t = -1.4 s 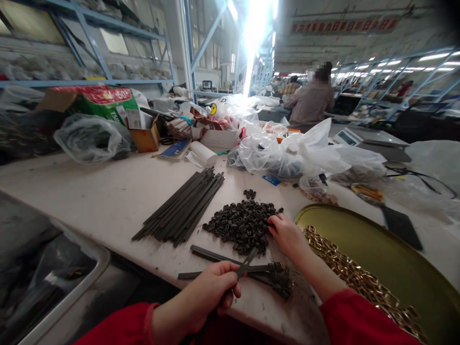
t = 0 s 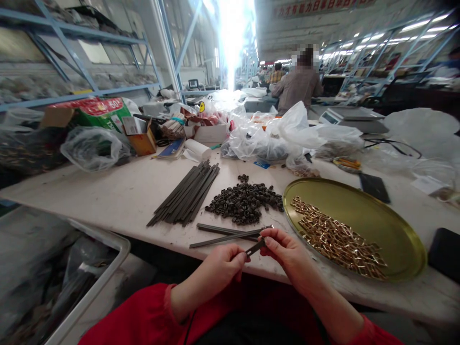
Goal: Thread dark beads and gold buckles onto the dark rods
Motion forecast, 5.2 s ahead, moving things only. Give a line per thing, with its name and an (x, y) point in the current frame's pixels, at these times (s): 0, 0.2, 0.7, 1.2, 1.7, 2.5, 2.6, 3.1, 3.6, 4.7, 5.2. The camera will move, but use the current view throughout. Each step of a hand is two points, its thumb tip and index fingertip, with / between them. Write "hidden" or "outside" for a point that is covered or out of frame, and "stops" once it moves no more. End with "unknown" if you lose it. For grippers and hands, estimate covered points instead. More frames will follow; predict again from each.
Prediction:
dark flat strap: (251, 251) (253, 248) (247, 231) (249, 224) (248, 235) (235, 238) (237, 237) (239, 238) (242, 249) (248, 252) (259, 247)
small dark loop bead: (262, 242) (252, 249) hidden hidden hidden hidden hidden hidden hidden hidden hidden
gold buckle: hidden hidden hidden hidden (254, 250) (244, 251) (246, 251) (245, 252) (247, 256) (267, 246) (255, 252)
left hand: (247, 255)/(251, 265) (249, 253)/(250, 265) (247, 233)/(244, 246) (249, 229)/(246, 240) (253, 245)/(248, 250) (242, 247)/(239, 252) (244, 248)/(241, 254) (246, 248)/(244, 256) (248, 260)/(249, 266) (240, 257)/(241, 269) (258, 255)/(254, 260)
right hand: (264, 239)/(262, 235) (256, 245)/(256, 239) (265, 227)/(262, 224) (292, 199)/(289, 203) (260, 250)/(256, 252) (249, 249)/(245, 250) (250, 248)/(247, 250) (247, 251)/(248, 249) (246, 253)/(244, 248) (267, 244)/(261, 236) (258, 251)/(257, 246)

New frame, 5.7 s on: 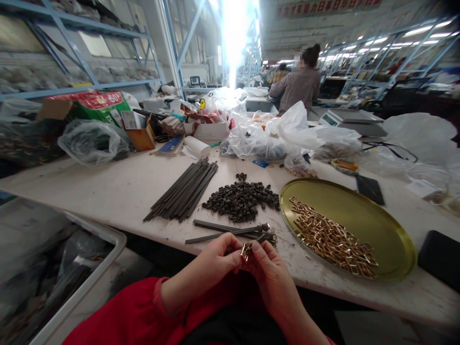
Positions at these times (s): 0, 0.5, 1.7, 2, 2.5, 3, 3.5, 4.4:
dark flat strap: (243, 250) (251, 248) (241, 252) (244, 254) (241, 257) (238, 256) (238, 250) (242, 260)
left hand: (252, 252)/(242, 256) (249, 255)/(244, 258) (243, 252)/(244, 262) (246, 256)/(247, 266) (252, 261)/(249, 267) (249, 263)/(248, 267) (243, 254)/(245, 254) (246, 267)/(245, 275)
right hand: (251, 245)/(249, 250) (248, 249)/(247, 245) (247, 255)/(249, 259) (252, 253)/(252, 253) (253, 255)/(257, 254) (253, 259)/(250, 260) (253, 255)/(246, 245) (254, 266)/(255, 266)

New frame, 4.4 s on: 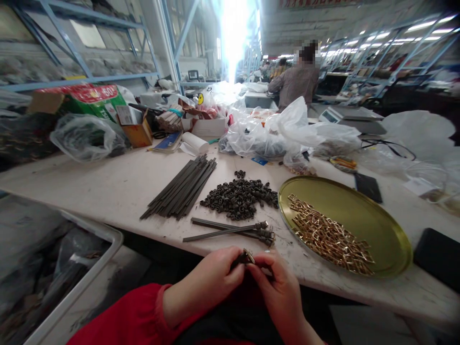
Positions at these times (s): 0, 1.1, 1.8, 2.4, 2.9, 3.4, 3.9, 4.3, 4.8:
dark flat strap: (240, 259) (248, 261) (243, 249) (238, 248) (244, 254) (237, 243) (236, 235) (241, 233) (237, 227)
gold buckle: (249, 257) (251, 262) (244, 248) (242, 241) (246, 245) (242, 240) hidden hidden hidden
left hand: (244, 266)/(243, 274) (247, 263)/(253, 280) (243, 250)/(248, 263) (243, 252)/(250, 255) (241, 261)/(251, 266) (240, 244)/(243, 238) (241, 237)/(244, 237) (246, 235)/(250, 238) (241, 228)/(242, 231)
right hand: (252, 265)/(253, 266) (255, 252)/(252, 255) (247, 252)/(238, 246) (247, 249)/(244, 246) (243, 261)/(248, 250) (248, 254)/(242, 247) (250, 237)/(244, 234) (250, 234)/(245, 235) (262, 200)/(259, 200)

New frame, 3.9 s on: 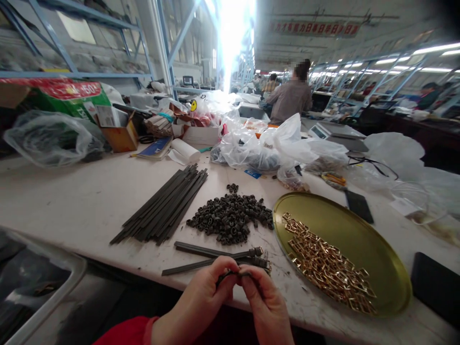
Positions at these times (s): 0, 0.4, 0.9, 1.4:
dark flat strap: (229, 275) (235, 272) (230, 260) (230, 274)
left hand: (234, 278)/(238, 277) (241, 276)/(245, 278) (235, 263)/(236, 265) (234, 280)/(233, 277)
right hand: (245, 279)/(238, 273) (246, 275)/(239, 275) (257, 222)/(254, 222) (255, 249)/(249, 245)

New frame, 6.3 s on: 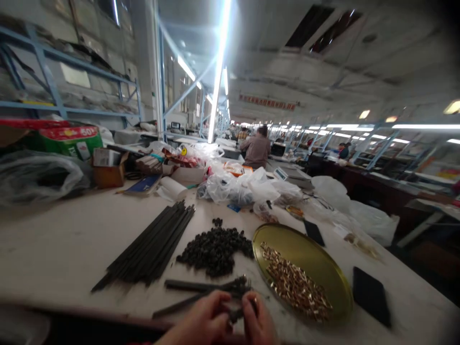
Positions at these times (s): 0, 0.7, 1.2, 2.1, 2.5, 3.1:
dark flat strap: (236, 315) (241, 312) (245, 325) (241, 328) (243, 322) (246, 310)
gold buckle: (253, 300) (253, 300) (259, 309) (257, 318) hidden hidden
left hand: (233, 317)/(234, 308) (241, 322)/(240, 319) (246, 334)/outside (242, 336)/outside (240, 330)/outside (243, 309)/(239, 317)
right hand: (245, 299)/(240, 305) (246, 296)/(242, 303) (251, 303)/(248, 306) (248, 319)/(245, 319) (252, 317)/(239, 316) (253, 316)/(252, 301)

